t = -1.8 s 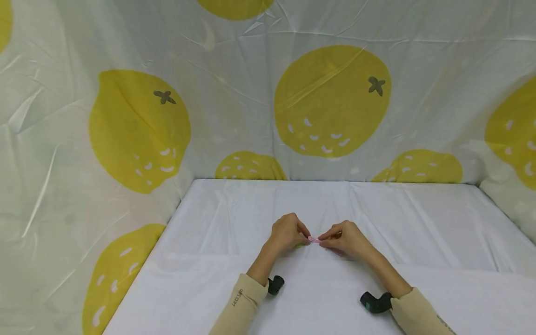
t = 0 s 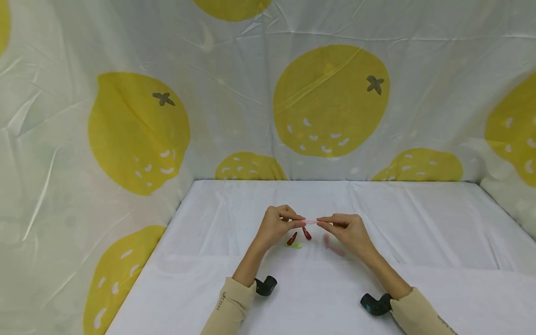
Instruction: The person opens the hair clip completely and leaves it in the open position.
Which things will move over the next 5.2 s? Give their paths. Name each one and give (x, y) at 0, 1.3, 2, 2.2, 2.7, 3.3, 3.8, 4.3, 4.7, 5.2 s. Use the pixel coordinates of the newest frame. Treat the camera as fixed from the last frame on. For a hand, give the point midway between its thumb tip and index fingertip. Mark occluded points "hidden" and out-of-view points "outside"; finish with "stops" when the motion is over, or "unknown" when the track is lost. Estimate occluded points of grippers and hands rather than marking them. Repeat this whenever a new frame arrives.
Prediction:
pink hair clip: (310, 221) (309, 218) (310, 214) (308, 208) (307, 196) (307, 199) stops
left hand: (300, 223) (298, 221) (299, 216) (298, 210) (297, 197) (297, 201) (291, 221) (297, 230) (294, 234) (294, 235)
right hand: (314, 225) (312, 223) (312, 220) (311, 212) (309, 198) (309, 202) (315, 215) (306, 237) stops

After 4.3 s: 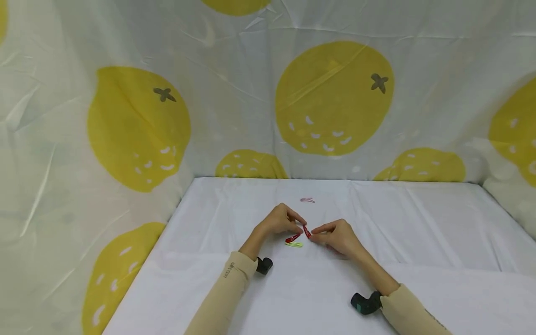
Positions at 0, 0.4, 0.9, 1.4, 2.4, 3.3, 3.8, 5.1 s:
red hair clip: (307, 233) (306, 234) (305, 232) (304, 228) (299, 217) (306, 219) (305, 217) (309, 215)
left hand: (298, 229) (295, 233) (294, 234) (295, 232) (297, 222) (297, 221) stops
right hand: (307, 237) (306, 236) (304, 234) (303, 228) (302, 223) (308, 222) (306, 221) (309, 218)

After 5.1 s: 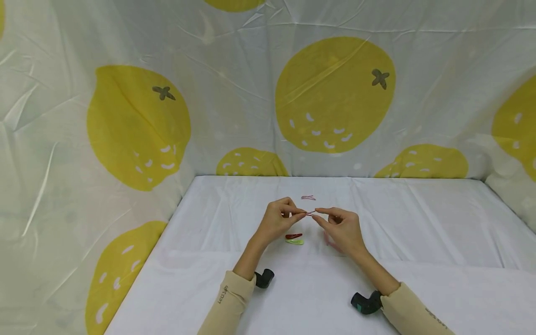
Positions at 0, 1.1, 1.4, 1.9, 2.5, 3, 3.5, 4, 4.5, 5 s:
red hair clip: (310, 213) (307, 215) (307, 207) (308, 203) stops
left hand: (300, 215) (297, 216) (296, 209) (297, 202) (297, 202) (285, 226) (283, 238) (285, 236) (285, 238) (287, 243)
right hand: (310, 216) (309, 218) (309, 211) (310, 206) (310, 203) (313, 213) (304, 235) (300, 240) stops

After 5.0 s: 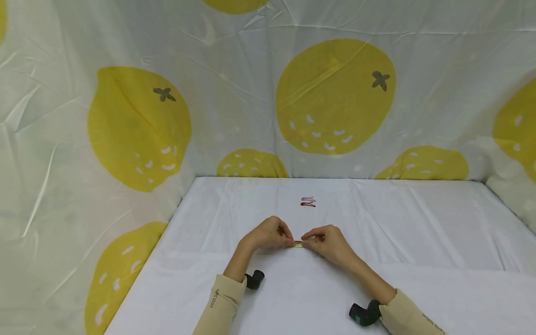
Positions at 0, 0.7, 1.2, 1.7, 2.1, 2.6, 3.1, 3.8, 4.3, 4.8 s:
red hair clip: (297, 242) (302, 231) (305, 227) (304, 221) (304, 222) (304, 223) (305, 223) (304, 221) (305, 221) (307, 213)
left hand: (287, 244) (293, 234) (295, 228) (294, 224) (296, 222) (295, 226) (295, 226) (295, 225) (296, 224) (296, 212)
right hand: (297, 244) (306, 233) (305, 229) (305, 224) (305, 227) (306, 227) (308, 229) (306, 224) (307, 225) (307, 215)

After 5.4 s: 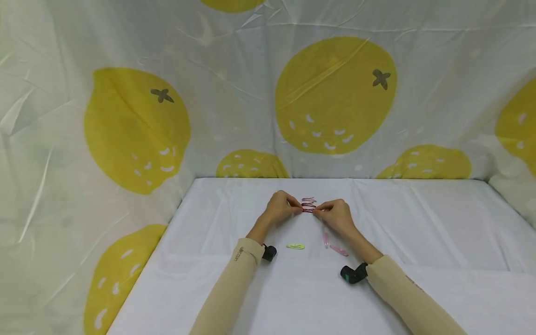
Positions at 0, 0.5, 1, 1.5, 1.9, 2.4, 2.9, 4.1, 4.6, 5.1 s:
yellow-green hair clip: (296, 247) (296, 247) (297, 247) (302, 248) (300, 232) (300, 229) (301, 224) stops
left hand: (296, 210) (283, 241) (284, 249) (294, 245) (294, 232) (293, 229) (292, 224) stops
right hand: (310, 212) (306, 230) (299, 248) (298, 239) (299, 242) (300, 232) (301, 227) (305, 226) stops

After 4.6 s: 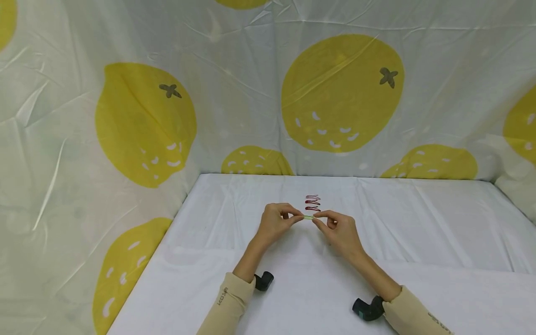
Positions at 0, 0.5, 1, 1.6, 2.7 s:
left hand: (298, 218) (298, 220) (299, 216) (300, 211) (306, 237)
right hand: (308, 220) (310, 222) (313, 219) (314, 216) (317, 245)

